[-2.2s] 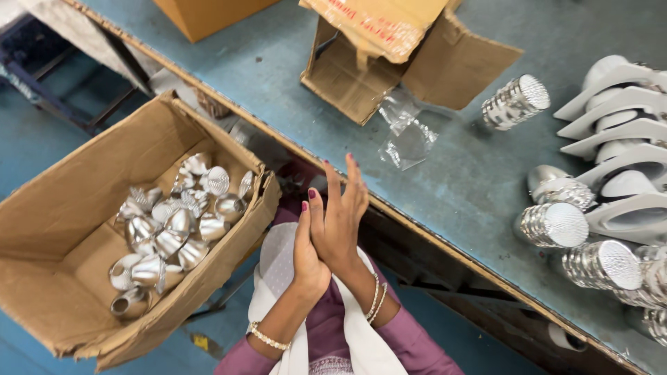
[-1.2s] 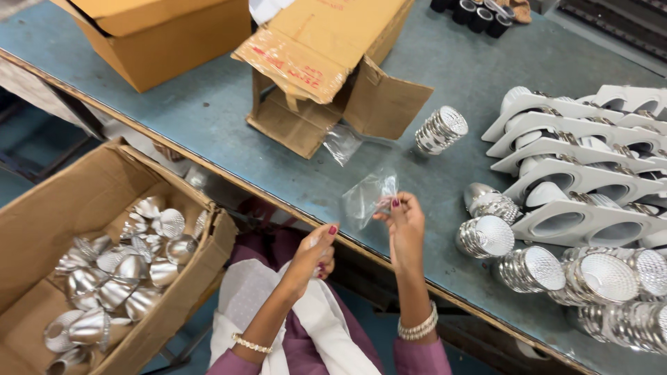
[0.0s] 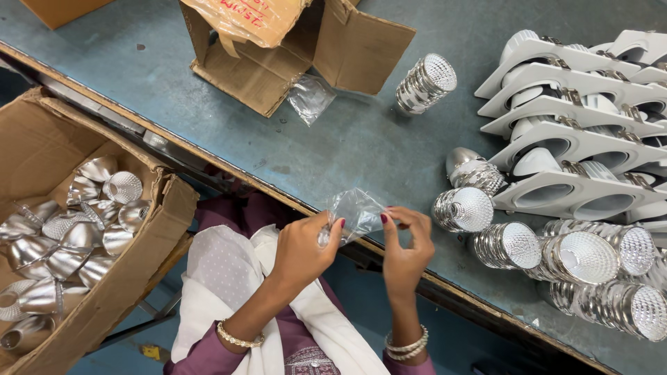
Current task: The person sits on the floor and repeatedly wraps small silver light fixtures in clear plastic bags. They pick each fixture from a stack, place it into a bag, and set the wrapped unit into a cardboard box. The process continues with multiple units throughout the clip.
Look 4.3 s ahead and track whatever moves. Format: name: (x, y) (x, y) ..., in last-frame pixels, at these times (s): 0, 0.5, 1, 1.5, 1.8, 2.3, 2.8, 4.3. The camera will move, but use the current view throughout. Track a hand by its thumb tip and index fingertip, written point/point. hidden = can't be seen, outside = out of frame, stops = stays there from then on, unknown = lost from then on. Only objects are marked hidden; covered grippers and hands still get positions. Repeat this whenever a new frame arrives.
clear plastic bag: (356, 214) (347, 224) (288, 212) (327, 255) (333, 259) (359, 269) (337, 255) (318, 277)
clear round lens disc: (360, 213) (356, 221) (376, 213) (370, 213) (372, 212) (435, 215) (467, 203) (356, 238)
silver reflector cup: (471, 209) (471, 209) (471, 209) (471, 209) (471, 209) (471, 209) (465, 205) (344, 236)
left hand: (341, 222)/(334, 230) (336, 222)/(326, 235) (272, 211)/(261, 215) (343, 211)/(344, 219) (347, 213)/(345, 223) (375, 225)/(359, 236) (344, 222)/(321, 228) (344, 242)/(353, 218)
right hand: (383, 216)/(387, 212) (384, 226)/(373, 216) (404, 217)/(397, 219) (389, 221)/(387, 211) (387, 223)/(384, 211) (402, 228)/(443, 185) (445, 219)/(479, 185) (341, 281)/(354, 206)

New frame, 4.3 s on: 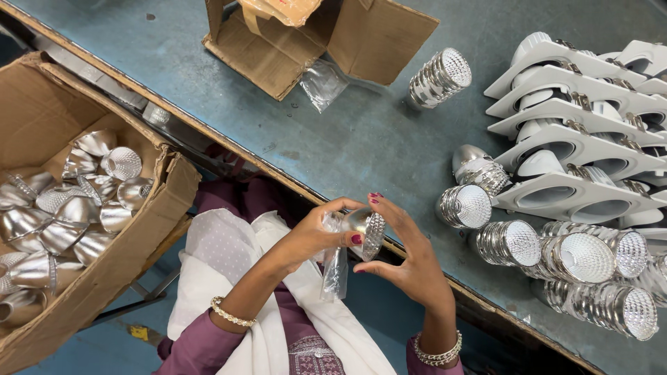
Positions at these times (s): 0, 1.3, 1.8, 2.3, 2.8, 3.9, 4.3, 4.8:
clear plastic bag: (333, 271) (301, 274) (252, 264) (246, 234) (241, 207) (309, 232) (306, 209) (297, 236)
clear plastic bag: (323, 84) (323, 84) (323, 84) (323, 81) (311, 174) (329, 188) (320, 173) (303, 223)
clear round lens disc: (374, 233) (342, 212) (277, 194) (293, 178) (308, 164) (332, 187) (341, 188) (342, 205)
silver reflector cup: (363, 231) (337, 224) (273, 210) (14, 235) (31, 248) stops
left hand: (360, 237)/(367, 213) (316, 191)/(345, 240) (247, 188)/(290, 226) (52, 226)/outside (253, 171)/(255, 153) (310, 180)/(305, 196) (288, 176)/(286, 192) (292, 194)/(298, 192)
right hand: (355, 276)/(373, 201) (350, 241)/(342, 211) (307, 209)/(304, 191) (315, 96)/(336, 73) (326, 156)/(318, 148) (356, 191)/(346, 186) (363, 197)/(361, 203) (376, 199)/(372, 204)

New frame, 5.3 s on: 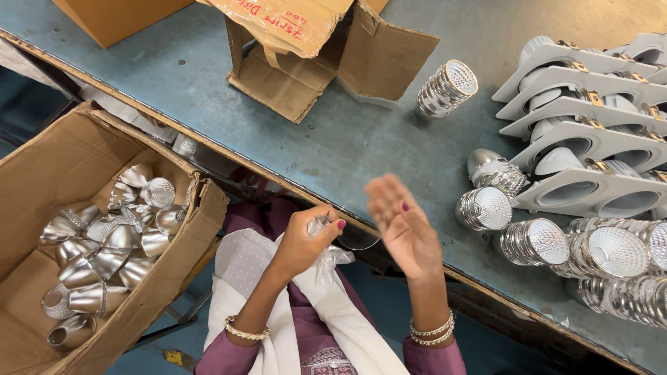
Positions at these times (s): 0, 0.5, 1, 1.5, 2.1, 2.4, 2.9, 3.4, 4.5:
clear plastic bag: (324, 266) (323, 276) (336, 286) (322, 277) (306, 274) (328, 288) (294, 302) (296, 304) (321, 297)
clear plastic bag: (329, 258) (326, 268) (335, 276) (325, 267) (307, 266) (329, 282) (288, 297) (289, 299) (311, 290)
clear round lens disc: (357, 232) (357, 243) (361, 235) (502, 205) (497, 202) (403, 237) (344, 245) (334, 251) (322, 227)
silver reflector cup: (491, 208) (491, 208) (491, 208) (491, 208) (493, 203) (385, 239) (313, 247) (318, 252) (318, 230)
left hand: (342, 224)/(334, 233) (342, 235)/(332, 245) (342, 232)/(344, 243) (334, 230)/(321, 245) (320, 228)/(311, 239) (358, 264)/(358, 210) (321, 275)/(325, 224) (322, 284)/(329, 226) (305, 225)/(334, 225)
right hand: (404, 207)/(392, 180) (377, 199)/(386, 178) (390, 271)/(361, 195) (479, 221)/(513, 175) (474, 220)/(501, 182) (400, 261)/(399, 215) (328, 275)/(341, 213) (320, 293)/(330, 216) (312, 251)/(317, 212)

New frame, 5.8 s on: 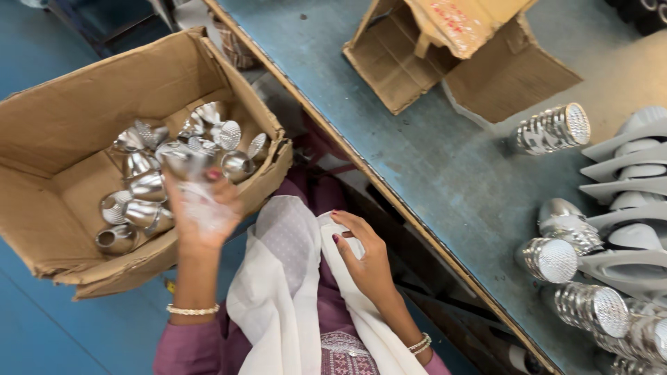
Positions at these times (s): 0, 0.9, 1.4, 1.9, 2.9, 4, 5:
clear plastic bag: (204, 210) (234, 250) (197, 237) (239, 234) (375, 241) (400, 249) (405, 231)
clear plastic bag: (205, 206) (231, 244) (192, 233) (237, 228) (375, 235) (401, 244) (404, 228)
silver reflector cup: (188, 164) (126, 134) stops
bunch of clear plastic lens packets: hidden hidden hidden (427, 68) (485, 157) stops
strip of clear tape: (469, 115) hidden hidden hidden (498, 117) (433, 221) (416, 198)
left hand: (158, 167)/(207, 180) (217, 204)/(230, 219) (167, 189)/(176, 199) (223, 181)/(234, 198) (376, 188)/(380, 201) (423, 236)/(410, 234) (405, 211)/(402, 220)
right hand: (336, 238)/(333, 215) (430, 41)/(446, 30) (448, 44)/(458, 28) (417, 116)/(411, 90) (501, 124)/(503, 124) (462, 245)/(461, 239) (410, 258)/(418, 224)

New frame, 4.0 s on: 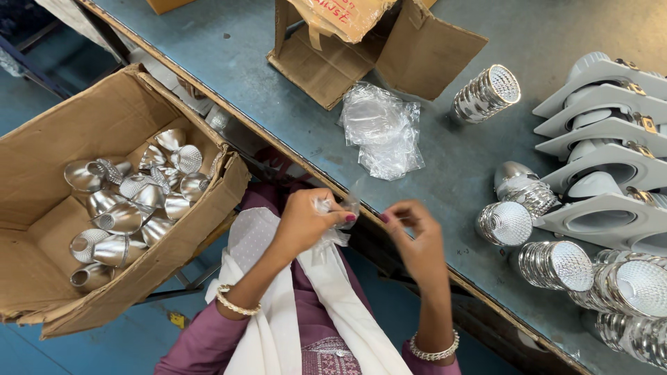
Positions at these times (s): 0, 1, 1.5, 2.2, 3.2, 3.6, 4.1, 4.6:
clear plastic bag: (331, 231) (326, 213) (338, 219) (346, 236) (348, 240) (338, 231) (337, 235) (342, 233)
clear plastic bag: (331, 226) (324, 210) (338, 215) (345, 233) (348, 236) (336, 228) (334, 232) (340, 231)
strip of clear tape: (352, 198) (323, 178) (353, 194) (338, 199) (310, 217) (301, 206) (298, 215) (299, 219)
left hand: (351, 215)/(340, 216) (324, 193)/(325, 202) (326, 202)/(338, 200) (328, 209)/(326, 199) (327, 244)/(336, 224) (322, 240)/(328, 223) (322, 229)/(330, 212) (329, 239)/(338, 223)
right hand: (385, 217)/(386, 211) (331, 236)/(335, 203) (329, 236)/(331, 213) (351, 247)/(336, 231) (351, 237)/(331, 213) (331, 234)/(323, 220) (330, 242)/(320, 229) (334, 232)/(328, 232)

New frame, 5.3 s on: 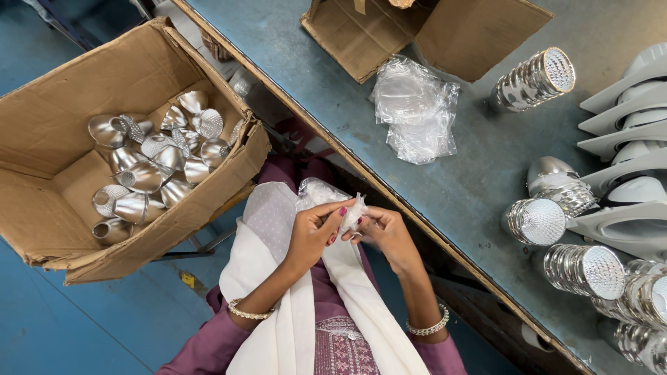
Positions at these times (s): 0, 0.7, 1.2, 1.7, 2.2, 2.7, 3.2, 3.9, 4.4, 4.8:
clear plastic bag: (352, 216) (359, 225) (358, 216) (357, 215) (364, 208) (377, 220) (382, 236) (358, 206) (349, 204) (358, 211)
clear plastic bag: (352, 213) (359, 222) (356, 214) (354, 211) (360, 203) (347, 196) (344, 202) (351, 201) (344, 202) (353, 209)
strip of clear tape: (320, 194) (334, 208) hidden hidden hidden hidden hidden hidden hidden hidden
left hand: (342, 212)/(353, 201) (345, 219)/(357, 209) (336, 207)/(340, 198) (339, 209)/(332, 204) (363, 227)/(361, 222) (337, 201)/(336, 200) (333, 198)/(332, 197) (343, 203)/(341, 202) (333, 199)/(333, 198) (353, 218)/(350, 218)
right hand: (359, 219)/(348, 216) (355, 232)/(351, 206) (353, 218)/(352, 211) (352, 213)/(349, 209) (361, 214)/(369, 211) (365, 220)/(372, 190) (381, 219)/(386, 222) (363, 212)/(375, 209) (358, 217)/(353, 202) (365, 215)/(363, 205)

